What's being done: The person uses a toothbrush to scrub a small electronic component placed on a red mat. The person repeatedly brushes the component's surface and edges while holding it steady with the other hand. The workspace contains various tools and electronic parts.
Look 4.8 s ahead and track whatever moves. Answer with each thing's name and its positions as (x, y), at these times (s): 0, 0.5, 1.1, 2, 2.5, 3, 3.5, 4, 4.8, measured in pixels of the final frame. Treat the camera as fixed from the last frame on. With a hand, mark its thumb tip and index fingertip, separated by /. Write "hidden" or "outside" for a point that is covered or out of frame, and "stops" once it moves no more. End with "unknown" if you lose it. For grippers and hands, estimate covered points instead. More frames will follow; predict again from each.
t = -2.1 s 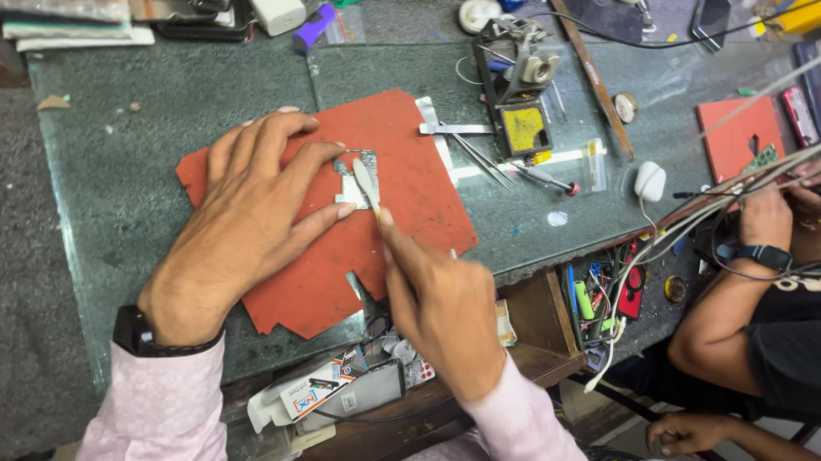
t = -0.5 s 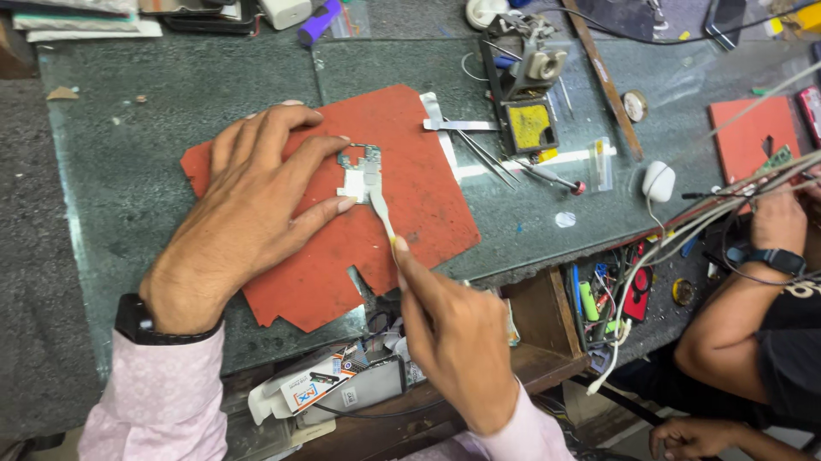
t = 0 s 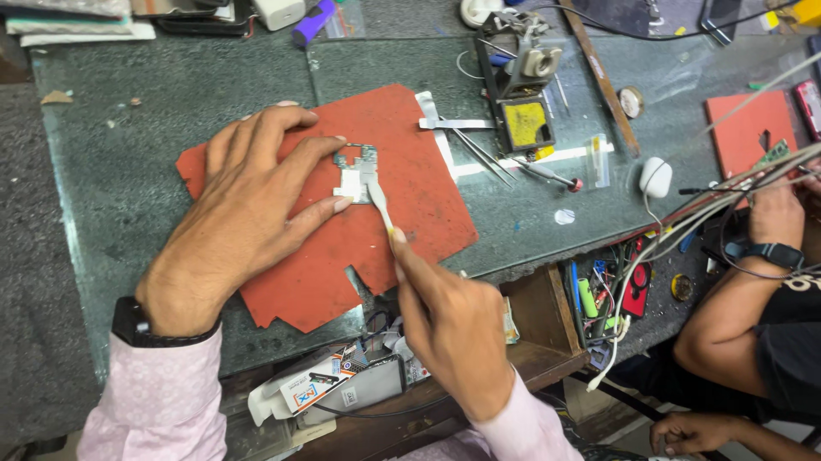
white and yellow toothbrush: (391, 232) (387, 220) (381, 225) (380, 192) (455, 184) (427, 167) (427, 172) (413, 178) (434, 176)
left hand: (338, 213)/(331, 145) (339, 211)/(332, 144) (339, 212)/(332, 145) (335, 208)/(331, 144) (330, 198)/(323, 132) (315, 189)/(341, 155) (312, 193)/(349, 156) (312, 191)/(353, 159) (305, 193)/(351, 161)
right hand: (405, 275)/(397, 232) (399, 267)/(391, 217) (392, 272)/(382, 223) (392, 231)/(383, 186) (476, 206)/(461, 170) (430, 176)/(434, 164) (435, 172)/(447, 170) (429, 178)/(431, 172) (439, 172)/(443, 169)

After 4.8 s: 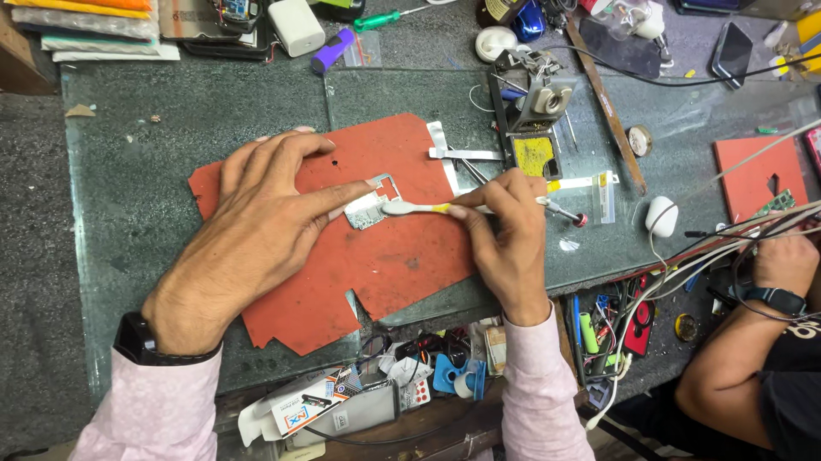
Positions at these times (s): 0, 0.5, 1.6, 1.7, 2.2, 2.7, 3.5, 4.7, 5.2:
white and yellow toothbrush: (448, 209) (420, 219) (449, 210) (432, 214) (441, 212) (413, 228) (451, 208) (441, 209) (441, 208)
right hand: (452, 206)/(457, 202) (440, 219)/(443, 211) (460, 213)/(459, 210) (449, 218)/(450, 215) (453, 212)/(459, 211) (425, 229)/(434, 225) (459, 205)/(465, 211) (451, 208)/(459, 211) (453, 208)/(459, 211)

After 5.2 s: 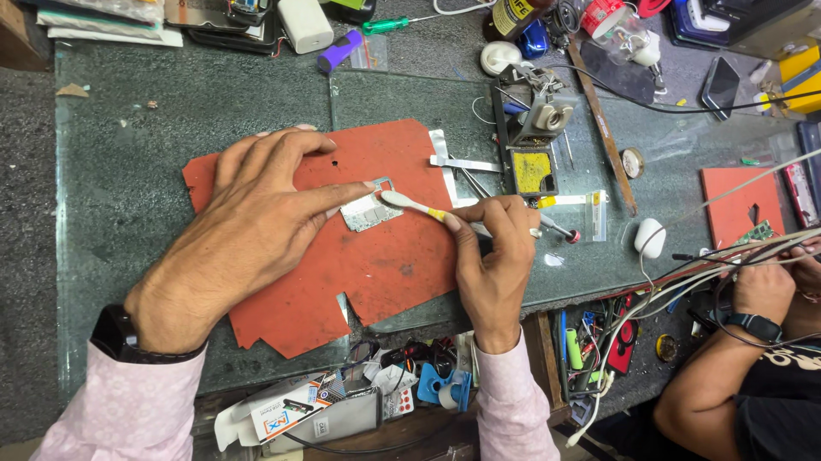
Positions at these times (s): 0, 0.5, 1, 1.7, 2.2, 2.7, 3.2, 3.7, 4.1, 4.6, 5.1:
white and yellow toothbrush: (441, 215) (439, 216) (444, 214) (445, 211) (434, 212) (435, 212) (436, 209) (436, 209) (412, 227) (432, 210) (431, 211)
left hand: (321, 218)/(364, 195) (321, 216)/(363, 193) (321, 218)/(374, 194) (344, 224)/(348, 184) (325, 220)/(349, 184) (318, 217)/(350, 186) (321, 218)/(350, 186) (319, 219)/(355, 179) (320, 218)/(364, 182) stops
right hand: (453, 216)/(458, 219) (454, 216)/(457, 219) (451, 212)/(461, 213) (449, 220)/(453, 209) (440, 220)/(441, 215) (442, 220)/(444, 216) (445, 218)/(444, 209) (445, 219)/(445, 209) (420, 233)/(422, 228) (438, 220)/(443, 210) (435, 220)/(439, 210)

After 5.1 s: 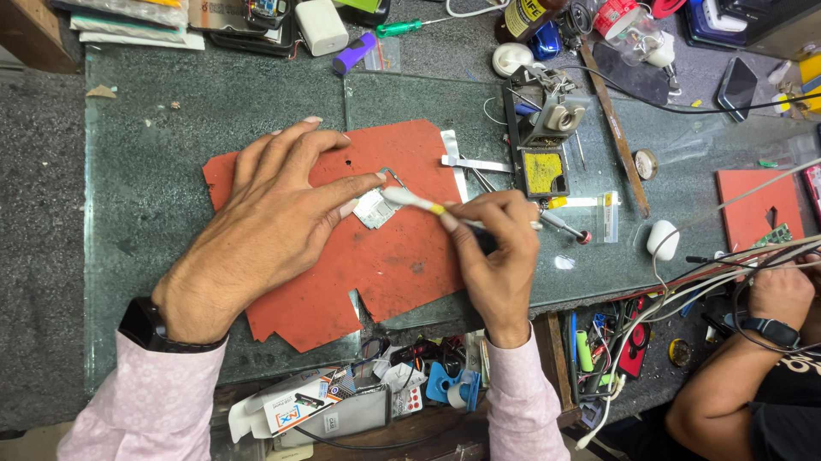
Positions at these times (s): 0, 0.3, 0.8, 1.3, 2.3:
white and yellow toothbrush: (443, 210) (450, 205) (439, 216) (440, 217) (423, 228)
right hand: (447, 220)/(450, 210) (467, 217)/(459, 202) (456, 222)/(448, 208) (456, 224)/(448, 210) (440, 234)/(433, 224)

